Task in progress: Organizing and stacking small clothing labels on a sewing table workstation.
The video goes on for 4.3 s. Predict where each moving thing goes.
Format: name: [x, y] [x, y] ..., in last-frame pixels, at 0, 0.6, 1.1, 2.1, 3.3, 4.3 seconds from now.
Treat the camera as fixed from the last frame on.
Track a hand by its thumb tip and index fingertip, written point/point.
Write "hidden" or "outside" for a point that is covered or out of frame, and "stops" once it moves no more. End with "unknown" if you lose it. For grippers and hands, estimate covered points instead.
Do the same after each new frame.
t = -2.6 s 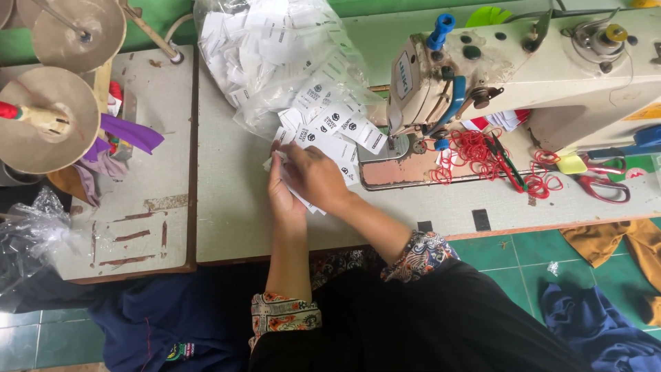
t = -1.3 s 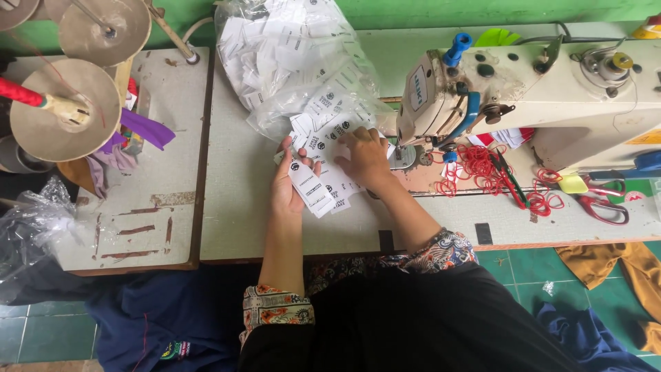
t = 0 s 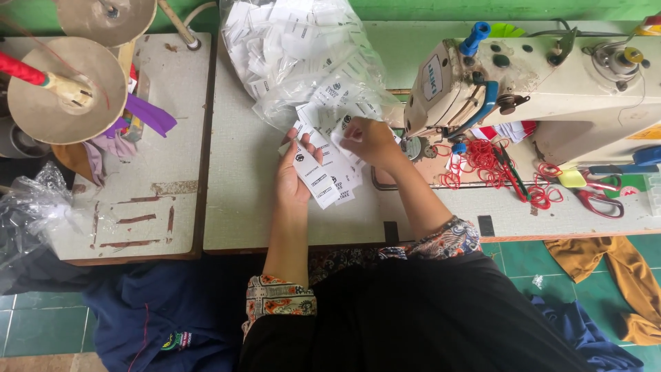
white printed clothing label: [346, 139] [335, 149] [307, 159] hidden hidden hidden
left hand: [293, 142]/[292, 131] [291, 141]/[291, 131] [269, 139]/[294, 126] [287, 139]/[280, 125] [288, 139]/[290, 129] [285, 133]/[295, 125]
right hand: [342, 144]/[344, 139] [332, 152]/[336, 145] [307, 161]/[307, 141] [356, 132]/[340, 110] [336, 131]/[335, 118] [314, 130]/[306, 125]

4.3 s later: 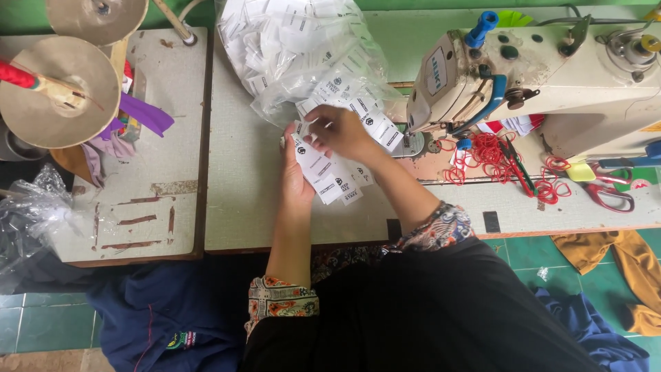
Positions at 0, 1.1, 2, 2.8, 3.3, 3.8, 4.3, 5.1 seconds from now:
white printed clothing label: hidden [341, 120] [339, 145] [315, 172] hidden hidden hidden hidden
left hand: [286, 132]/[295, 123] [286, 135]/[293, 126] [328, 146]/[315, 132] [285, 137]/[285, 126] [296, 136]/[296, 128] [299, 137]/[297, 129] [302, 138]/[298, 130] [323, 142]/[307, 133]
right hand: [315, 129]/[306, 124] [343, 126]/[332, 118] [336, 143]/[330, 122] [324, 142]/[321, 130] [365, 145]/[366, 130] [360, 145]/[362, 143] [341, 147]/[338, 139] [341, 147]/[338, 125]

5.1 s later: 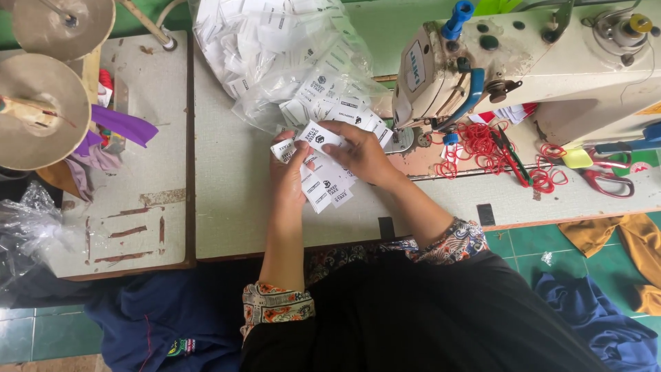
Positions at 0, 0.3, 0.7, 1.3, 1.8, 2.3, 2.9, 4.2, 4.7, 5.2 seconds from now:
stack of white clothing labels: [308, 182] [308, 182] [305, 179] [298, 176] [288, 164] [293, 172] stops
white printed clothing label: [325, 144] [325, 144] [326, 138] [296, 171] [288, 164] hidden hidden hidden hidden hidden
white printed clothing label: hidden hidden hidden hidden hidden [314, 144] [284, 155] [293, 173] [293, 173] hidden
white printed clothing label: hidden hidden hidden hidden hidden hidden hidden [324, 143] [325, 142] [292, 148]
left hand: [308, 143]/[292, 135] [307, 140]/[292, 135] [277, 134]/[284, 131] [261, 142]/[266, 130] [263, 140]/[255, 130] [259, 141]/[260, 132] [243, 145]/[268, 130] [255, 140]/[263, 131] [257, 141]/[265, 131] [246, 141]/[263, 129]
right hand: [325, 148]/[319, 126] [330, 145]/[331, 139] [327, 137]/[324, 139] [290, 162]/[301, 134] [304, 153]/[304, 137] [319, 152]/[323, 137] [279, 154]/[280, 129] [343, 143]/[340, 130] [344, 143]/[338, 132] [299, 148]/[294, 137]

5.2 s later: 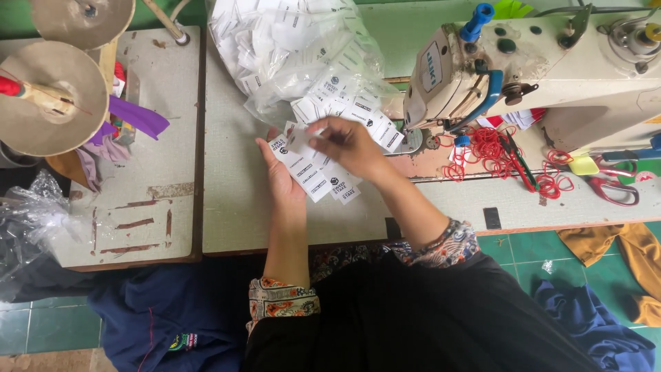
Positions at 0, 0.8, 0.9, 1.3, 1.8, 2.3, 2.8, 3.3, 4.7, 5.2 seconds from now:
white printed clothing label: [305, 145] [292, 170] [292, 171] [295, 171] [296, 171] [297, 171] [299, 173] hidden hidden hidden
white printed clothing label: hidden hidden hidden hidden [328, 169] [332, 169] [288, 130] [286, 160] [296, 170] [296, 170]
right hand: [312, 145]/[307, 134] [337, 162]/[342, 158] [329, 171]/[340, 161] [325, 175]/[334, 162] [327, 163]/[314, 152] [324, 152]/[317, 150] [303, 136]/[292, 117] [299, 169]/[299, 157] [343, 183]/[355, 174] [346, 176]/[348, 175]

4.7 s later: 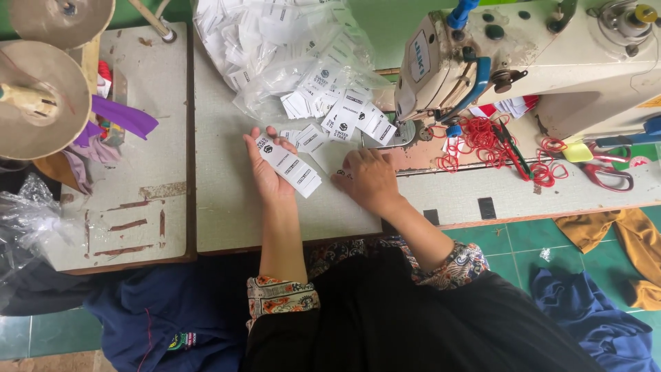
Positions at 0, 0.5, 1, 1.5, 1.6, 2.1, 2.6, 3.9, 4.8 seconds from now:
stack of white clothing labels: [288, 165] [289, 165] [284, 166] [278, 167] [278, 167] [278, 166] [282, 166] [301, 176] [289, 164]
white printed clothing label: hidden hidden hidden [314, 178] [316, 177] [320, 162] [322, 174] [299, 170] [289, 164]
left hand: [246, 137]/[257, 128] [246, 137]/[259, 127] [241, 140]/[253, 127] [231, 146]/[243, 132] [232, 147]/[242, 132] [233, 144]/[243, 131] [239, 141]/[250, 128] [266, 128]/[287, 116] [251, 134]/[254, 127]
right hand: [335, 177]/[348, 168] [339, 170]/[341, 170] [324, 170]/[314, 161] [330, 155]/[295, 157] [325, 164]/[299, 161] [328, 170]/[342, 153] [307, 139]/[313, 133] [273, 131]/[273, 126] [333, 167]/[335, 156]

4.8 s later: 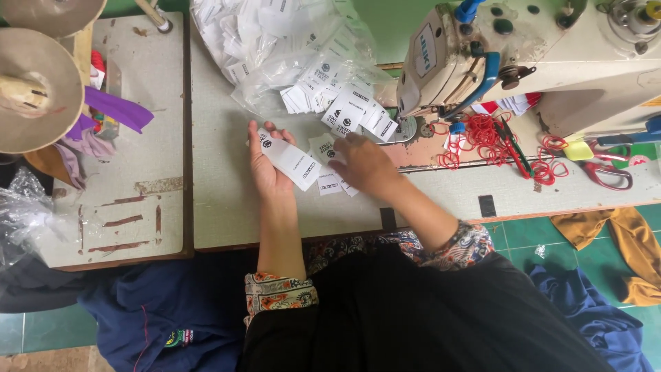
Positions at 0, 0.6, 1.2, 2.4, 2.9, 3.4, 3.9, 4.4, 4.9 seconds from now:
stack of white clothing labels: [289, 159] [289, 160] [290, 162] [302, 175] [304, 176] [296, 165] [298, 162] [297, 169] [306, 177]
white printed clothing label: [330, 158] [328, 153] [334, 154] [324, 145] [324, 145] [312, 125] [298, 162] [297, 169] hidden
white printed clothing label: hidden hidden hidden hidden hidden [332, 153] [325, 147] [319, 142] [325, 144]
left hand: [251, 129]/[254, 121] [251, 131]/[255, 122] [255, 129]/[258, 121] [305, 130]/[291, 124] [306, 133]/[294, 125] [261, 123]/[270, 121] [257, 127]/[265, 118] [267, 128]/[266, 125] [305, 130]/[300, 127]
right hand: [335, 163]/[336, 152] [331, 162]/[338, 165] [336, 160]/[332, 143] [323, 135]/[315, 121] [323, 137]/[318, 130] [311, 122]/[310, 96] [294, 126]/[293, 112] [317, 144]/[331, 135] [322, 133]/[323, 136]

